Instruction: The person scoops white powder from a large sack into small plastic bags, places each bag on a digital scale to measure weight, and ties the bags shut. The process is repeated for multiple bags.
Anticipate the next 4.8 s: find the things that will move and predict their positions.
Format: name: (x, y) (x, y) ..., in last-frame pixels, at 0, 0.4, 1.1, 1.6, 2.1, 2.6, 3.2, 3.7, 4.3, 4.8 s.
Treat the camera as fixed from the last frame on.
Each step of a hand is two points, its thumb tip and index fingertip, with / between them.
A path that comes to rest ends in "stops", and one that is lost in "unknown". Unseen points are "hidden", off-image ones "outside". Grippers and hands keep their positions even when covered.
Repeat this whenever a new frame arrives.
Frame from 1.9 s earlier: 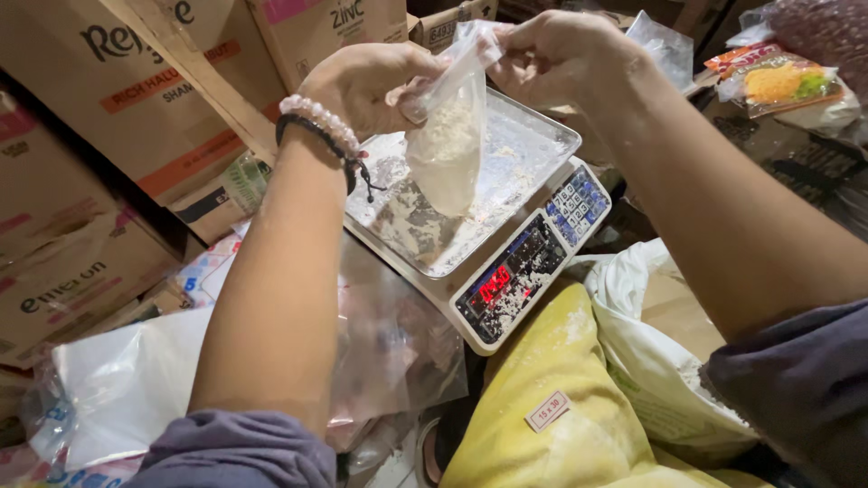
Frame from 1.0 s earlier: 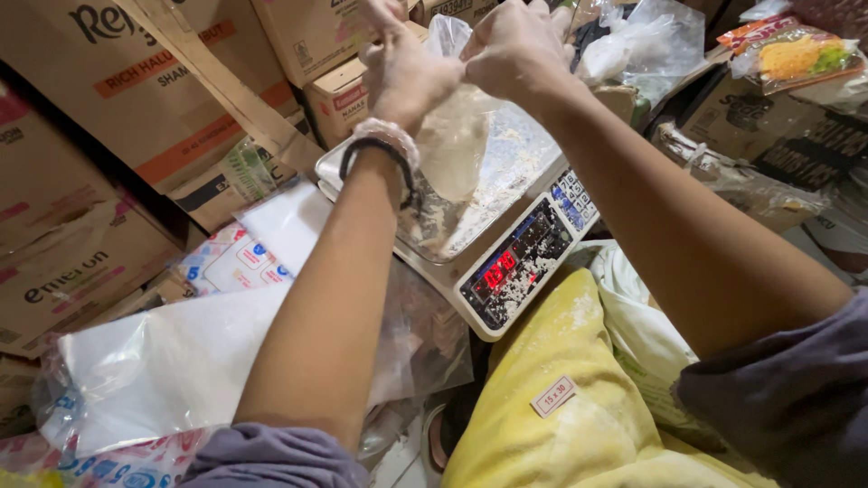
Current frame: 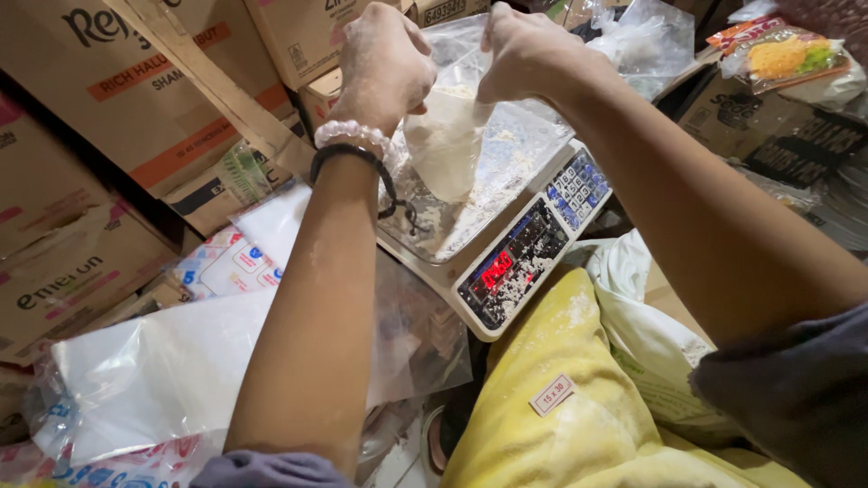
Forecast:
small clear plastic bag of white powder: (448, 133) (477, 115) (452, 110) stops
left hand: (422, 67)/(424, 56) (485, 11)/outside (721, 301)/(704, 260) (657, 370)/(666, 352) (649, 369)/(663, 343) (639, 362)/(654, 340) (637, 364)/(651, 339) (636, 369)/(651, 341) (664, 372)/(690, 336) (650, 373)/(683, 340)
right hand: (476, 119)/(494, 42) (558, 48)/(574, 28) (704, 342)/(704, 337) (697, 337)/(690, 343) (692, 336)/(683, 342) (686, 332)/(677, 343) (683, 333)/(675, 340) (674, 333)/(701, 320) (693, 321)/(731, 287) (685, 316)/(733, 281)

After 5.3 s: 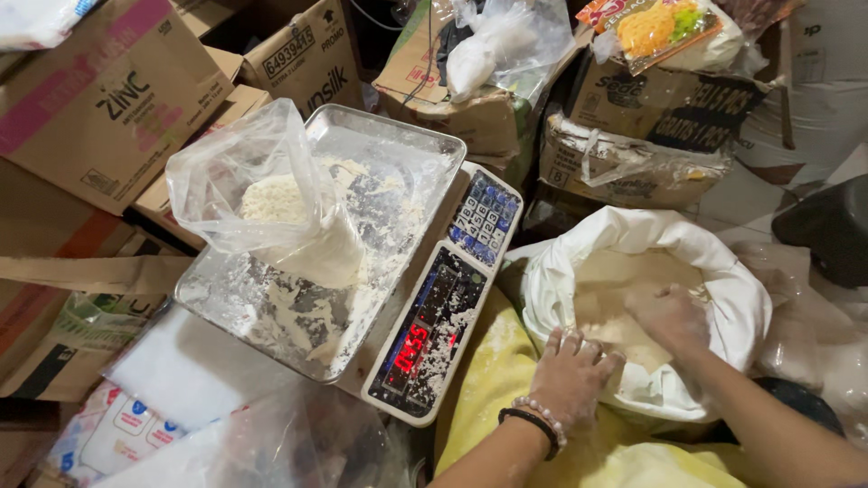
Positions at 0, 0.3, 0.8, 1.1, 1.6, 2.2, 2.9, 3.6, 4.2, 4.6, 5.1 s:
small clear plastic bag of white powder: (275, 203) (275, 203) (275, 203) (275, 203) (275, 203) (275, 203) (278, 216) (274, 209) (272, 221) (255, 233) (209, 247)
translucent plastic scoop: (631, 282) (637, 290) (658, 294) (654, 283) (631, 246) (504, 144) (304, 89) (250, 92) (253, 97) (254, 100) (274, 69)
left hand: (591, 415)/(617, 354) (594, 413)/(618, 356) (604, 355)/(605, 306) (598, 336)/(595, 284) (548, 286)/(538, 231) (371, 232)/(372, 195) (214, 286)/(202, 223) (177, 203)/(165, 178) (186, 198)/(151, 158) (164, 183)/(138, 149) (69, 252)/(76, 231)
right hand: (624, 302)/(659, 294) (675, 285)/(711, 276) (728, 284)/(731, 292) (739, 284)/(732, 288) (713, 234)/(687, 247) (572, 111)/(564, 115) (349, 15)/outside (242, 70)/outside unknown

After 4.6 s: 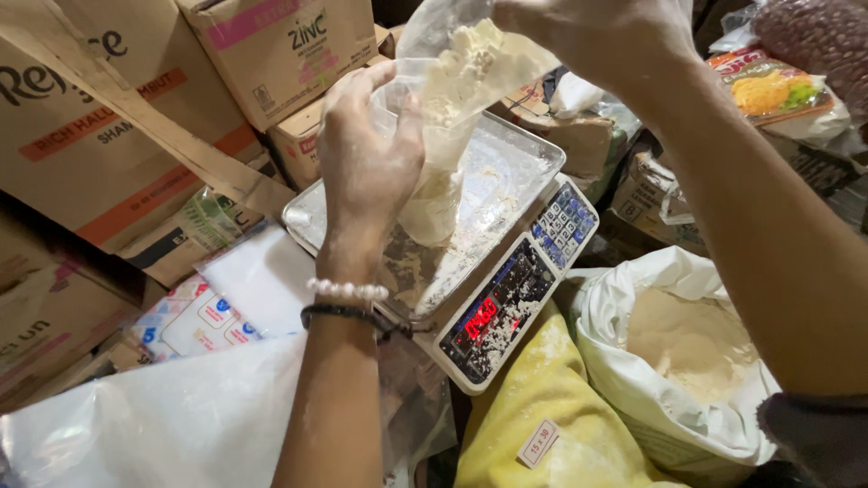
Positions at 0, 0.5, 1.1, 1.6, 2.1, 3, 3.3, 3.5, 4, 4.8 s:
small clear plastic bag of white powder: (434, 160) (415, 154) stops
translucent plastic scoop: (471, 57) (503, 35) (508, 27) (493, 20) (482, 17) (488, 15) (495, 12) (495, 10) (499, 10) (534, 58)
left hand: (408, 95)/(391, 67) (333, 124)/(323, 115) (347, 136)/(338, 131) (366, 134)/(360, 126) (376, 131)/(382, 122) (375, 131)/(382, 119) (374, 133)/(383, 120) (375, 134)/(384, 121) (375, 134)/(389, 125) (396, 147)/(400, 142)
right hand: (502, 24)/outside (547, 5)/outside outside (521, 7)/outside (503, 21)/outside (526, 2)/outside outside outside outside (588, 42)/(632, 12)

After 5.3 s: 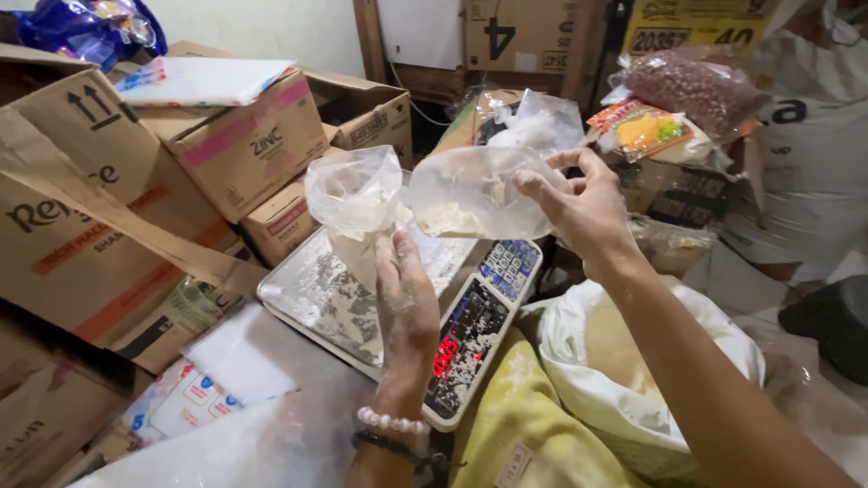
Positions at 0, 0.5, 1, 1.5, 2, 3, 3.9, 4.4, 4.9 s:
translucent plastic scoop: (481, 194) (565, 266) (652, 322) (685, 348) (675, 350) hidden hidden hidden hidden
left hand: (398, 236)/(395, 225) (512, 262)/(507, 248) (610, 296)/(598, 286) (667, 316)/(641, 306) (666, 298)/(663, 302) (425, 229)/(434, 221) (285, 209)/(310, 211) (300, 176)/(305, 189) (256, 144)/(252, 139)
right hand: (518, 180)/(547, 166) (612, 255)/(632, 251) (692, 313)/(704, 324) (722, 339)/(736, 360) (699, 325)/(699, 329) (482, 228)/(478, 239) (396, 183)/(391, 200) (378, 169)/(375, 185) (386, 114)/(371, 111)

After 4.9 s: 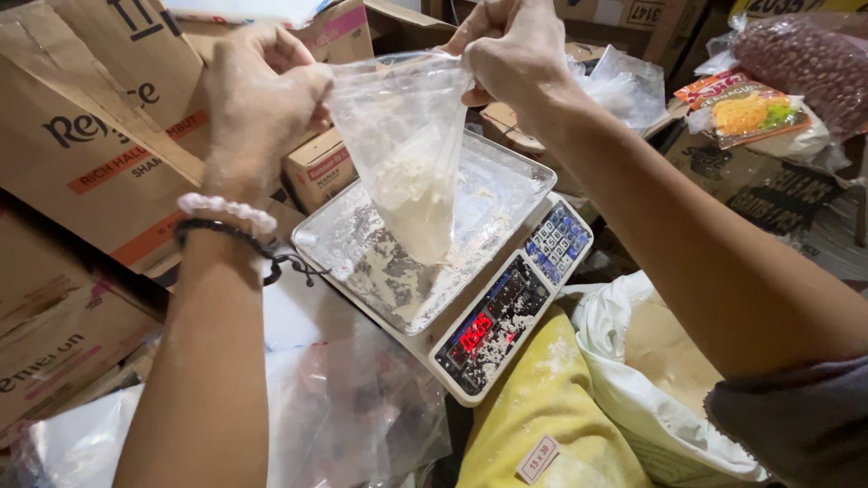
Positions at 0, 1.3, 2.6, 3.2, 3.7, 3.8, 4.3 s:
small clear plastic bag of white powder: (408, 163) (429, 206) (445, 258) (440, 255) (432, 236) (427, 231) (433, 240)
left hand: (319, 77)/(315, 70) (419, 177)/(371, 88) (435, 180)/(411, 161) (442, 159)/(429, 179) (466, 161)/(454, 191) (439, 144)/(455, 182) (415, 158)/(415, 160)
right hand: (474, 58)/(457, 52) (394, 86)/(386, 93) (377, 177)/(370, 142) (447, 179)/(453, 171) (468, 157)/(470, 154) (466, 146)/(465, 147) (428, 147)/(424, 142)

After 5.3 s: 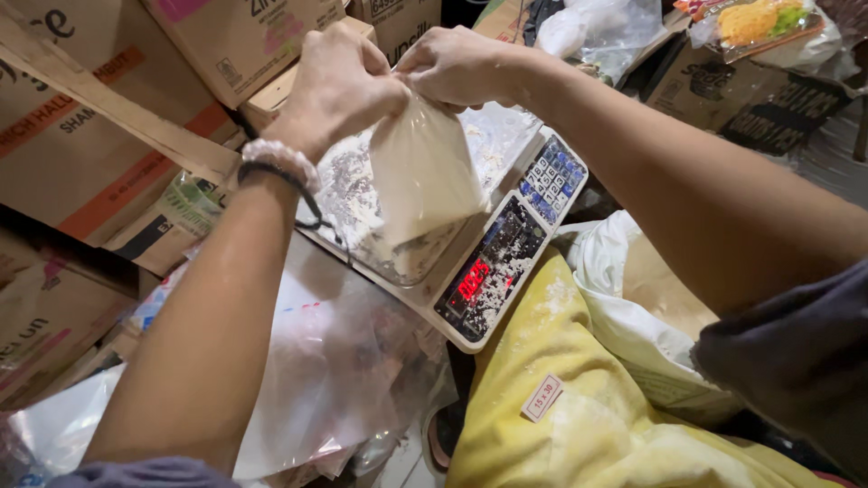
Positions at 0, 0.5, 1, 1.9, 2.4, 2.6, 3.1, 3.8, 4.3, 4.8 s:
small clear plastic bag of white powder: (423, 169) (409, 180) (415, 203) (409, 115) (400, 188) (402, 191) (402, 193) (392, 188) (392, 186) (399, 184)
left hand: (390, 94)/(378, 91) (382, 85)/(376, 92) (379, 110)/(383, 116) (368, 93)/(360, 98) (377, 137)/(372, 124) (376, 149)/(374, 134) (380, 138)/(384, 125) (375, 113)/(371, 110) (375, 111)/(376, 114) (361, 106)/(378, 105)
right hand: (411, 79)/(399, 83) (395, 73)/(399, 92) (387, 92)/(379, 122) (363, 112)/(357, 149) (388, 132)/(387, 93) (385, 146)/(386, 95) (388, 133)/(397, 84) (384, 108)/(389, 103) (384, 105)/(397, 104) (380, 105)/(400, 103)

